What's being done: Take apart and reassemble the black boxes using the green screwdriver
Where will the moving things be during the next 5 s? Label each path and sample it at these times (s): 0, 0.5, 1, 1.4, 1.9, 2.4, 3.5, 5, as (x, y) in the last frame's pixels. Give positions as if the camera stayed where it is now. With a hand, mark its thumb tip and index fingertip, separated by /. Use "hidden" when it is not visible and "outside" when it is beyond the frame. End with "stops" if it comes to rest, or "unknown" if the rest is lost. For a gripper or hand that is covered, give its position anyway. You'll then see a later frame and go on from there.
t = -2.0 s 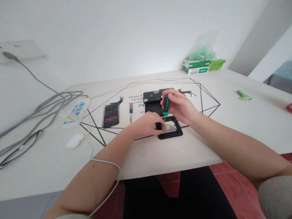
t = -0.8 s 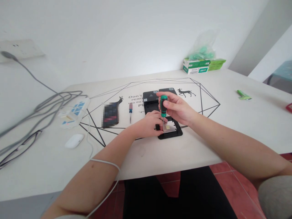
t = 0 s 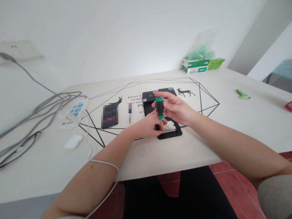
green and black screwdriver: (160, 112) (162, 111) (163, 111) (162, 110) (162, 110) (174, 101) (172, 101) (167, 106)
flat black box cover: (169, 127) (169, 127) (169, 127) (169, 127) (169, 127) (169, 127) (168, 127) (161, 128)
silver metal plate with yellow pad: (168, 127) (168, 127) (168, 127) (168, 127) (168, 127) (168, 127) (168, 127) (161, 127)
left hand: (162, 132)/(162, 134) (162, 132)/(163, 134) (162, 133)/(164, 133) (163, 132)/(163, 133) (162, 132)/(162, 134) (141, 110)/(142, 112) (163, 131)/(163, 123) (164, 133)/(160, 127)
right hand: (162, 103)/(155, 96) (162, 103)/(158, 96) (162, 103)/(160, 96) (163, 99)/(158, 94) (163, 102)/(159, 92) (173, 89)/(176, 88) (171, 92)/(172, 87) (164, 97)/(166, 91)

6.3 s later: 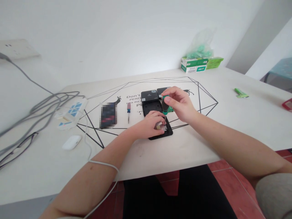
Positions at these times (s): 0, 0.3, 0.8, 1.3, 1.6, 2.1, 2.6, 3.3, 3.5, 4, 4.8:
right hand: (165, 99)/(163, 97) (166, 96)/(161, 98) (164, 101)/(161, 98) (166, 98)/(163, 97) (166, 97)/(160, 97) (165, 98)/(162, 95) (166, 95)/(163, 94) (165, 96)/(163, 95) (167, 92)/(162, 92) stops

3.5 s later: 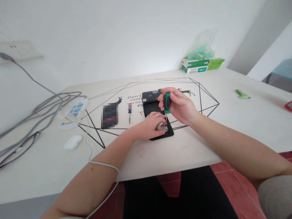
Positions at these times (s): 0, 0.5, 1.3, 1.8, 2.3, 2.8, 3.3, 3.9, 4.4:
left hand: (164, 133)/(165, 129) (165, 132)/(165, 129) (164, 132)/(165, 129) (164, 132)/(165, 128) (164, 132)/(165, 128) (164, 132)/(165, 128) (165, 133)/(165, 129) (167, 126)/(166, 127) (167, 125)/(167, 126)
right hand: (168, 93)/(163, 92) (168, 94)/(164, 93) (167, 94)/(160, 93) (168, 93)/(160, 93) (163, 102)/(160, 95) (165, 97)/(158, 95) (168, 94)/(163, 93) (167, 96)/(161, 94) (164, 102)/(162, 94)

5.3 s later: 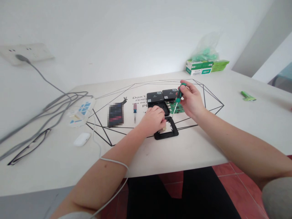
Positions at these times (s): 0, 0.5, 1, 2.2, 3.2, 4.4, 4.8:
green and black screwdriver: (178, 97) (188, 94) (190, 105) stops
silver metal plate with yellow pad: (166, 128) (166, 128) (166, 128) (165, 127) (163, 116) (182, 120) (181, 120)
left hand: (164, 120)/(162, 123) (146, 111)/(144, 112) (161, 118)/(161, 116) (167, 132)/(168, 127) (164, 120)/(166, 103) (162, 121)/(162, 118) (162, 121)/(162, 120)
right hand: (180, 86)/(181, 83) (184, 96)/(183, 94) (178, 101)/(177, 101) (178, 102)/(177, 101) (161, 110)/(165, 111) (181, 116)/(183, 116) (179, 112)/(178, 115)

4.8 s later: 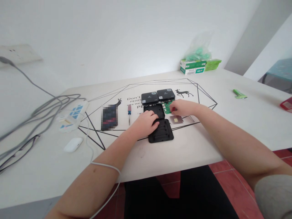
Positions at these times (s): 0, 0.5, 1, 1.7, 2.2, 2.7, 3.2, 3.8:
green circuit board: (169, 108) (168, 106) (168, 101) (153, 109) (154, 108) (153, 108) (153, 110) (154, 111)
left hand: (158, 122)/(158, 121) (158, 123)/(158, 121) (158, 122)/(158, 120) (155, 109)/(154, 111) (151, 112)/(150, 107) (156, 114)/(149, 108) (155, 116)/(149, 116) (155, 116)/(147, 116)
right hand: (175, 112)/(173, 115) (172, 107)/(171, 109) (168, 96)/(170, 99) (157, 116)/(158, 118) (157, 112)/(159, 106) (158, 112)/(159, 107) (158, 114)/(160, 109) (158, 114)/(160, 112)

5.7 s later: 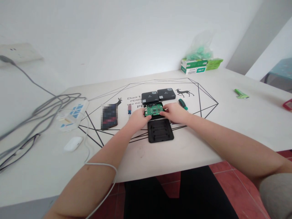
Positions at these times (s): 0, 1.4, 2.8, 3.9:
silver metal plate with yellow pad: hidden hidden (176, 122) (161, 130)
left hand: (151, 117)/(149, 113) (149, 115)/(148, 112) (137, 113)/(136, 112) (138, 116)/(140, 117)
right hand: (160, 113)/(164, 114) (163, 111)/(162, 112) (176, 130)/(174, 117) (162, 136)/(158, 130)

